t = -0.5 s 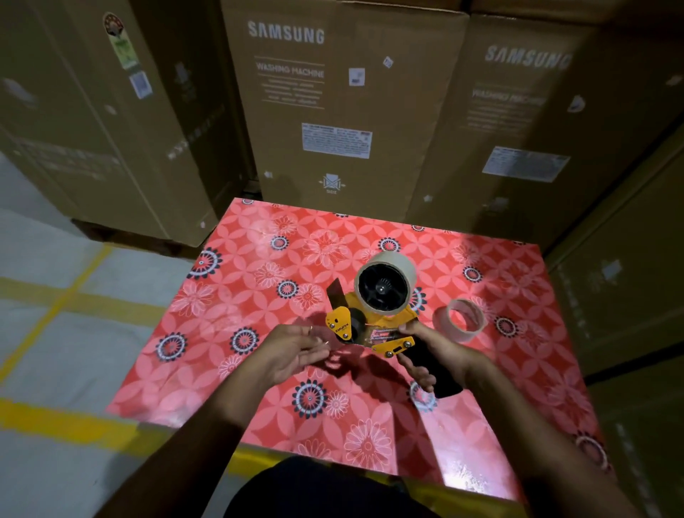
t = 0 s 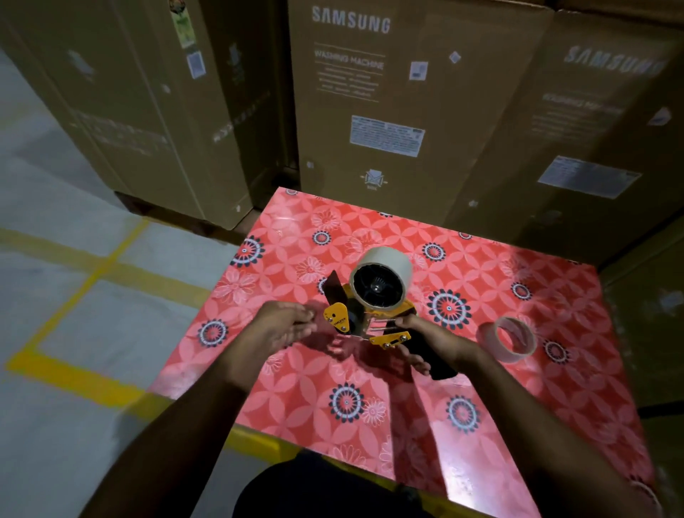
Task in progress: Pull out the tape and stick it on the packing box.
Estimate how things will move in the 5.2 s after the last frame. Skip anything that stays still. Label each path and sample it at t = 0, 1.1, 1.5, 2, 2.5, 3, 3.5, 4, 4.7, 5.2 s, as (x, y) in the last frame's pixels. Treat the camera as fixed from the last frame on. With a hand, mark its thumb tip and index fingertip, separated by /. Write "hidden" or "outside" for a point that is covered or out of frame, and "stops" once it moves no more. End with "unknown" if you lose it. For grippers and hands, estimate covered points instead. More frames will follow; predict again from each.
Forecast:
yellow and black tape dispenser with tape roll: (379, 312) (328, 301) (336, 300) (377, 313) (392, 322) (416, 334) (425, 337) (408, 327) (435, 292) (436, 318)
left hand: (308, 321)/(309, 318) (261, 291)/(247, 276) (278, 313)/(274, 288) (309, 325)/(298, 296) (326, 338)/(314, 305) (354, 353)/(342, 317) (375, 372)/(364, 333) (341, 362)/(320, 310) (339, 367)/(320, 309) (338, 368)/(321, 308)
right hand: (392, 322)/(405, 354) (344, 307)/(349, 326) (347, 306)/(355, 333) (389, 320)/(402, 353) (408, 329)/(419, 363) (431, 342)/(439, 380) (443, 343)/(449, 380) (418, 360)/(440, 333) (434, 316)/(456, 314) (430, 314)/(418, 339)

